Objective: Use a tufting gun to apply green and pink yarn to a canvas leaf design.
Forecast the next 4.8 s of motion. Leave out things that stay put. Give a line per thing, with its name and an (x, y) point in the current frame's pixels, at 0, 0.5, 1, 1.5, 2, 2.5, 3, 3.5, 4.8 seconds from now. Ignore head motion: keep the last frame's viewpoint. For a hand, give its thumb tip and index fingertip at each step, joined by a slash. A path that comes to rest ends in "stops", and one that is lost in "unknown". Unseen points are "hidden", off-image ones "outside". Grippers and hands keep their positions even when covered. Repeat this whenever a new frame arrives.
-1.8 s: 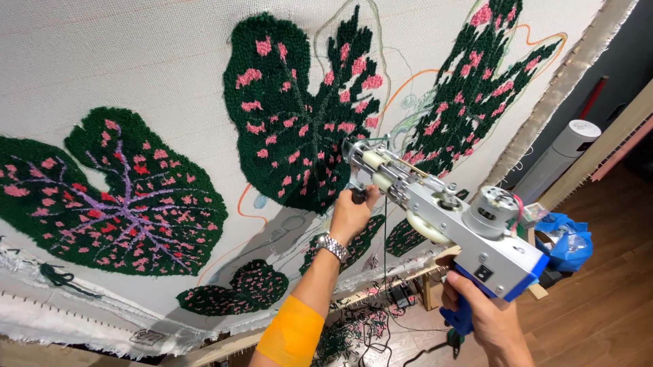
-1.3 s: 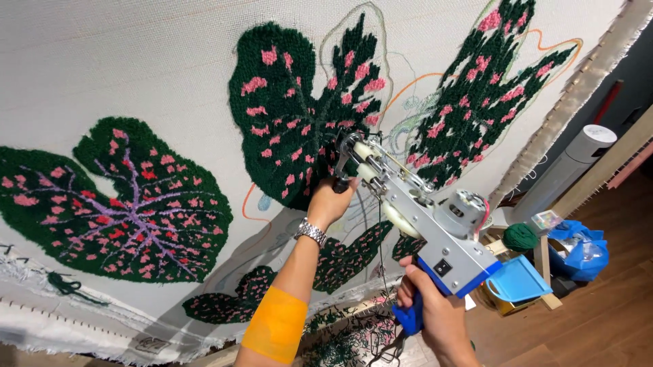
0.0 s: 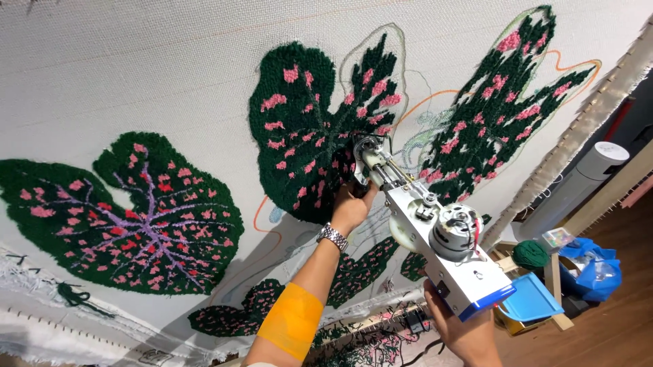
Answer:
white and blue tufting gun: (434, 234) (446, 239) (496, 243) (494, 244) (482, 240) (442, 234) (450, 235) (503, 247) (522, 260)
left hand: (377, 189)/(371, 186) (384, 193)/(381, 194) (415, 208)/(410, 209) (414, 218)/(410, 224) (407, 213)/(402, 218) (386, 193)/(380, 202) (389, 189)/(387, 188) (420, 206)/(419, 209) (364, 158)/(360, 156)
right hand: (427, 292)/(431, 275) (435, 296)/(444, 279) (503, 302)/(495, 288) (500, 301)/(486, 289) (488, 295)/(480, 285) (425, 284)/(420, 275) (436, 284)/(430, 275) (507, 308)/(502, 311) (528, 324)/(517, 302)

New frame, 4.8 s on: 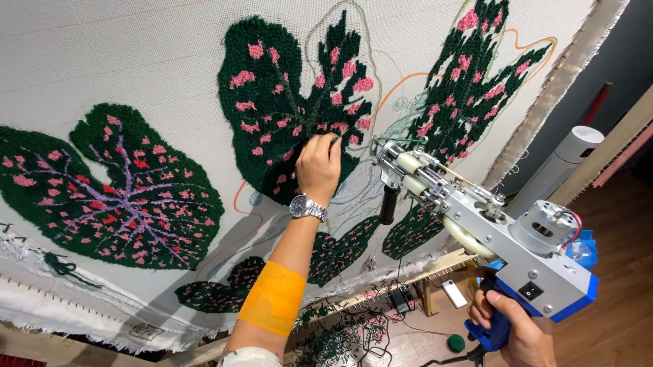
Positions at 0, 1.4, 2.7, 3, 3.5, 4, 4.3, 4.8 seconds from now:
white and blue tufting gun: (490, 234) (480, 225) (417, 207) (420, 209) (452, 214) (486, 221) (469, 220) (456, 217)
left hand: (339, 140)/(336, 138) (399, 206)/(392, 210) (368, 168)/(348, 176) (366, 162)/(349, 171) (384, 184)/(378, 188) (402, 188)/(399, 193) (397, 196)/(388, 203) (389, 194)/(384, 195)
right hand: (494, 294)/(486, 274) (487, 283)/(476, 265) (411, 260)/(412, 250) (411, 259)/(411, 251) (446, 266)/(438, 246) (489, 276)/(475, 264) (473, 272)/(469, 265) (456, 269)/(453, 260)

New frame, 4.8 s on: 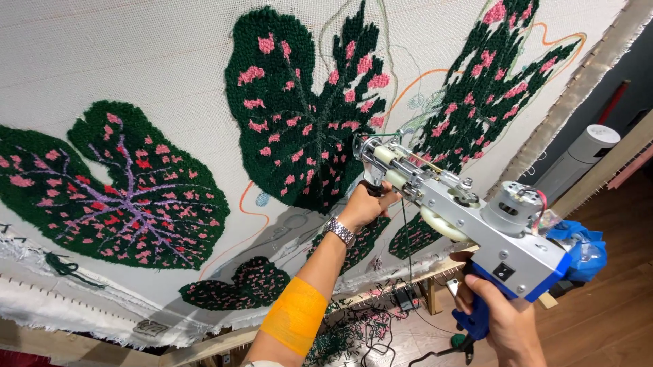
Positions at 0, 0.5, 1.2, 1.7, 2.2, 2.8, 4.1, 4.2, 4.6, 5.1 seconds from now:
white and blue tufting gun: (469, 222) (429, 223) (442, 221) (503, 229) (486, 225) (461, 218) (416, 215) (415, 214) (437, 219) (497, 230)
left hand: (399, 195)/(393, 195) (374, 178)/(373, 184) (380, 182)/(378, 182) (416, 186)/(411, 200) (405, 192)/(405, 196) (392, 184)/(391, 187) (368, 168)/(356, 170) (367, 168)/(354, 167) (380, 180)/(373, 174) (417, 192)/(413, 195)
right hand: (470, 277)/(467, 267) (413, 271)/(409, 262) (426, 275)/(423, 270) (507, 294)/(495, 280) (488, 284)/(478, 278) (454, 273)/(442, 258) (407, 273)/(408, 264) (405, 272)/(408, 265) (431, 277)/(433, 270) (502, 296)/(495, 287)

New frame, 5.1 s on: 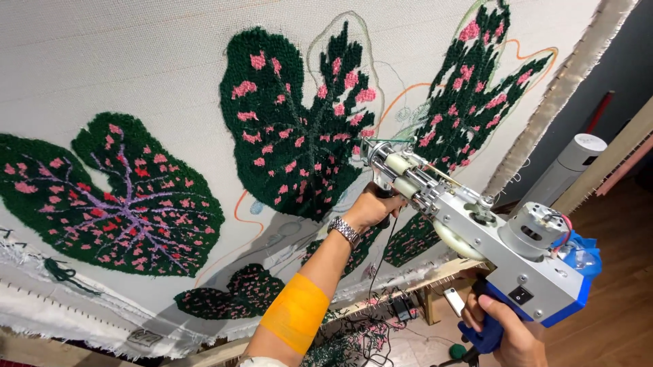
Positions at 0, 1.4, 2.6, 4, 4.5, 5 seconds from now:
white and blue tufting gun: (482, 236) (500, 254) (495, 254) (489, 253) (495, 254) (482, 239)
left hand: (405, 200)/(402, 203) (343, 155)/(336, 143) (329, 156)/(329, 152) (351, 196)/(349, 192) (401, 223)/(399, 232) (396, 225)/(392, 228)
right hand: (487, 300)/(481, 292) (507, 321)/(497, 331) (503, 321)/(491, 307) (498, 318)/(489, 306) (510, 317)/(493, 296) (495, 305)/(475, 284)

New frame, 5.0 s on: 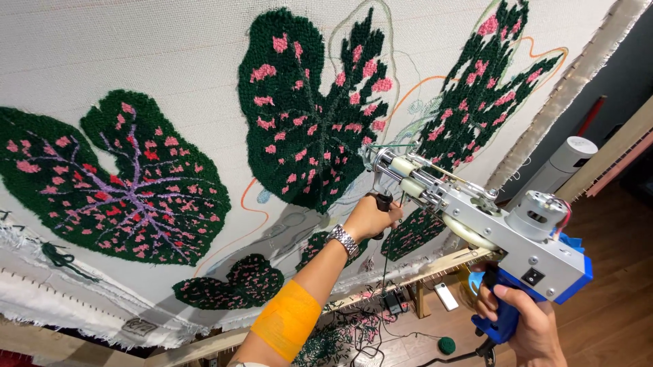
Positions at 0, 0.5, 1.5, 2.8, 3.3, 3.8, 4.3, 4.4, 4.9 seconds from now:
white and blue tufting gun: (488, 226) (476, 217) (428, 209) (484, 221) (490, 222) (478, 214) (436, 210) (432, 210) (437, 212)
left hand: (401, 212)/(397, 216) (400, 200)/(397, 208) (376, 179)/(375, 188) (399, 192)/(401, 196) (408, 195)/(403, 205) (402, 197)/(397, 204) (384, 176)/(381, 188) (381, 177)/(377, 195) (382, 169)/(375, 186)
right hand: (501, 289)/(479, 270) (485, 277)/(464, 260) (426, 268)/(429, 256) (494, 285)/(486, 269) (499, 285)/(484, 262) (484, 275)/(475, 261) (437, 274)/(439, 262) (432, 270)/(435, 263) (428, 269)/(426, 260)

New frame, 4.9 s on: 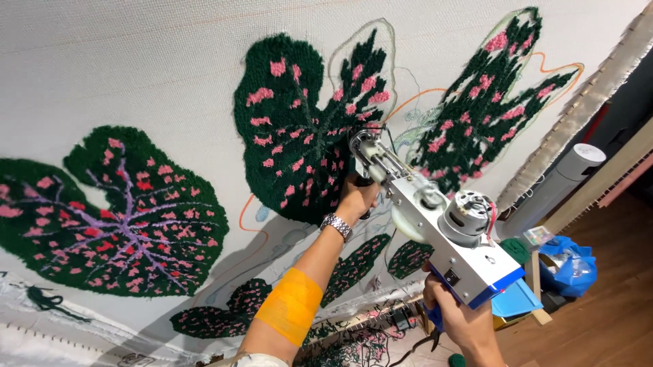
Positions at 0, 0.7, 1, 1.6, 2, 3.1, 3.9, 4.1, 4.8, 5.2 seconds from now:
white and blue tufting gun: (439, 222) (502, 238) (496, 236) (477, 229) (440, 229) (480, 226) (541, 249) (538, 249) (531, 250) (522, 250)
left hand: (381, 180)/(375, 197) (415, 204)/(409, 212) (418, 209)/(409, 212) (404, 202)/(397, 202) (384, 189)/(380, 199) (407, 194)/(398, 203) (367, 158)/(355, 148) (360, 153)/(357, 148) (358, 159)/(357, 164) (361, 170)/(356, 156)
right hand: (432, 283)/(430, 272) (509, 305)/(492, 280) (507, 301)/(496, 280) (481, 289)/(475, 277) (427, 284)/(419, 270) (482, 291)/(461, 268) (547, 322)/(520, 294) (546, 324)/(522, 292) (544, 327)/(515, 297) (535, 325)/(519, 304)

